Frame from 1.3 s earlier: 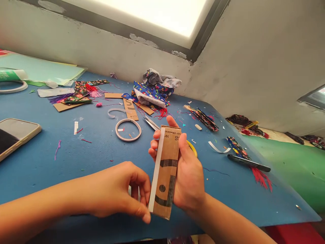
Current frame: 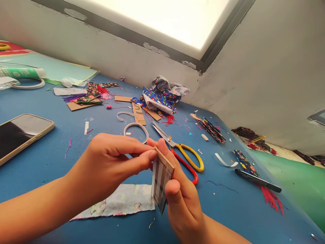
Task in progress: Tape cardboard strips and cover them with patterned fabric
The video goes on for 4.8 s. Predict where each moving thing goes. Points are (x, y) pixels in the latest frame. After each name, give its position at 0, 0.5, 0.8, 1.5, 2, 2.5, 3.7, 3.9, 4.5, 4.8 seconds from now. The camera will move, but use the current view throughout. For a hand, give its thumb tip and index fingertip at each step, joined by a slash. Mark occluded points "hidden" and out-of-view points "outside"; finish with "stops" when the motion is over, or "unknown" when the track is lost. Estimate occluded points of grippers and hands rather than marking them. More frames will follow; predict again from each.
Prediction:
printed brown cardboard strip: (161, 179) (161, 179) (162, 178) (163, 177) (160, 179) (161, 180) (155, 172) (155, 172) (155, 174) (155, 175)
left hand: (154, 154)/(160, 162) (153, 153)/(157, 166) (154, 155)/(161, 165) (160, 157)/(168, 156) (156, 155)/(163, 161) (159, 155)/(167, 152) (155, 150)/(159, 152) (154, 152)/(158, 154) (155, 150)/(158, 155) (156, 153)/(154, 159)
right hand: (171, 178)/(163, 143) (169, 182)/(162, 144) (171, 182)/(165, 143) (168, 191)/(166, 145) (163, 196)/(162, 145) (167, 194)/(163, 146) (157, 189)/(158, 145) (156, 188)/(156, 146) (158, 188)/(156, 146) (161, 188)/(155, 146)

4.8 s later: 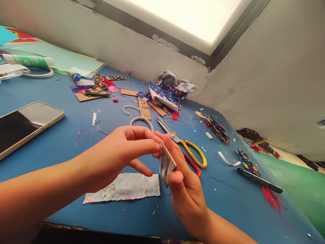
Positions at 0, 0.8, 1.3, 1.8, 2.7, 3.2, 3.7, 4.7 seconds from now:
printed brown cardboard strip: (167, 163) (173, 176) (176, 173) (180, 171) (171, 155) (172, 157) (245, 123) (149, 153)
white tape backing strip: (160, 163) (162, 172) (162, 170) (164, 168) (159, 150) (158, 141) (124, 95) (126, 106)
left hand: (167, 144)/(165, 150) (163, 145)/(164, 154) (167, 146)/(166, 154) (170, 144)/(166, 153) (166, 142)/(168, 142) (164, 143)/(162, 146) (117, 93)/(117, 96) (127, 139)/(133, 134)
right hand: (172, 176)/(168, 136) (186, 163)/(168, 136) (188, 168)/(171, 136) (193, 166)/(176, 136) (166, 170)/(167, 134) (163, 169)/(167, 134) (270, 115)/(274, 112) (174, 152)/(171, 129)

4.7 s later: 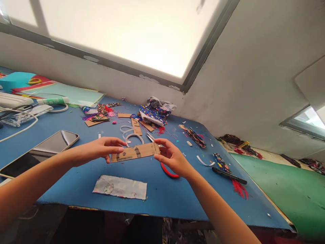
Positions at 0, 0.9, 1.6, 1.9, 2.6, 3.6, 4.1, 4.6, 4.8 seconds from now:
printed brown cardboard strip: (135, 152) (124, 180) (124, 180) (124, 180) (124, 180) hidden hidden hidden hidden
blue patterned fabric strip with pale back: (120, 187) (121, 190) (117, 200) (126, 170) (127, 161) (129, 165) stops
left hand: (126, 149)/(130, 147) (102, 187)/(109, 173) (103, 185)/(97, 185) (110, 161)/(106, 163) (116, 155)/(114, 144) (115, 155)/(117, 154) (114, 157)/(116, 154) stops
right hand: (153, 155)/(152, 142) (142, 196)/(141, 181) (141, 212)/(147, 207) (148, 175)/(149, 174) (144, 169)/(144, 160) (144, 172)/(142, 162) (146, 169)/(144, 158) stops

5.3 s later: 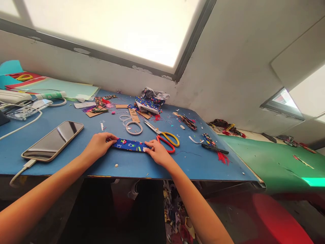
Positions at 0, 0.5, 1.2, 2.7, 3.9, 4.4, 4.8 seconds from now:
printed brown cardboard strip: hidden hidden hidden hidden (129, 166) (138, 183) (143, 173)
blue patterned fabric strip with pale back: (131, 146) (131, 146) (132, 146) (135, 147) (129, 164) (138, 180) (152, 174)
left hand: (116, 140)/(118, 140) (116, 141)/(119, 141) (123, 155)/(122, 141) (131, 152)/(133, 140) (136, 169)/(132, 171) (129, 177)/(138, 183) (141, 179)/(135, 176)
right hand: (145, 149)/(142, 141) (145, 149)/(142, 141) (146, 148)/(146, 142) (138, 150)/(140, 135) (145, 145)/(139, 147) (160, 170)/(150, 163) (157, 170)/(148, 164)

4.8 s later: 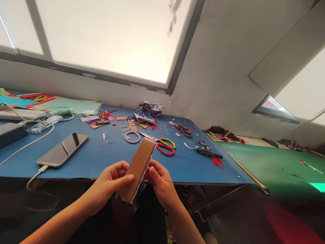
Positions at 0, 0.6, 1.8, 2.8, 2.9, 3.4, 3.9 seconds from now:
printed brown cardboard strip: (137, 169) (136, 138) (130, 126) (112, 112) (110, 111) (118, 111) (116, 110)
blue patterned fabric strip with pale back: (145, 171) (142, 134) (133, 123) (114, 108) (113, 107) (122, 107) (120, 106)
red and yellow handled scissors: (161, 144) (161, 144) (159, 144) (143, 142) (142, 142) (145, 146) (145, 147)
left hand: (135, 175)/(132, 174) (140, 142)/(138, 142) (135, 130)/(135, 130) (124, 120)/(126, 121) (122, 119)/(125, 121) (127, 123)/(127, 126) (126, 123)/(127, 124)
right hand: (148, 167)/(142, 163) (151, 150)/(149, 141) (157, 144)/(159, 141) (133, 150)/(137, 140) (132, 150)/(135, 140) (136, 158)/(138, 144) (137, 162)/(137, 145)

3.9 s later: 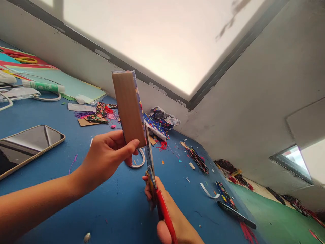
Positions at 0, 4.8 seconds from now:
printed brown cardboard strip: (129, 110) (138, 137)
blue patterned fabric strip with pale back: (140, 105) (149, 132)
left hand: (140, 140)/(142, 143) (149, 151)/(148, 141)

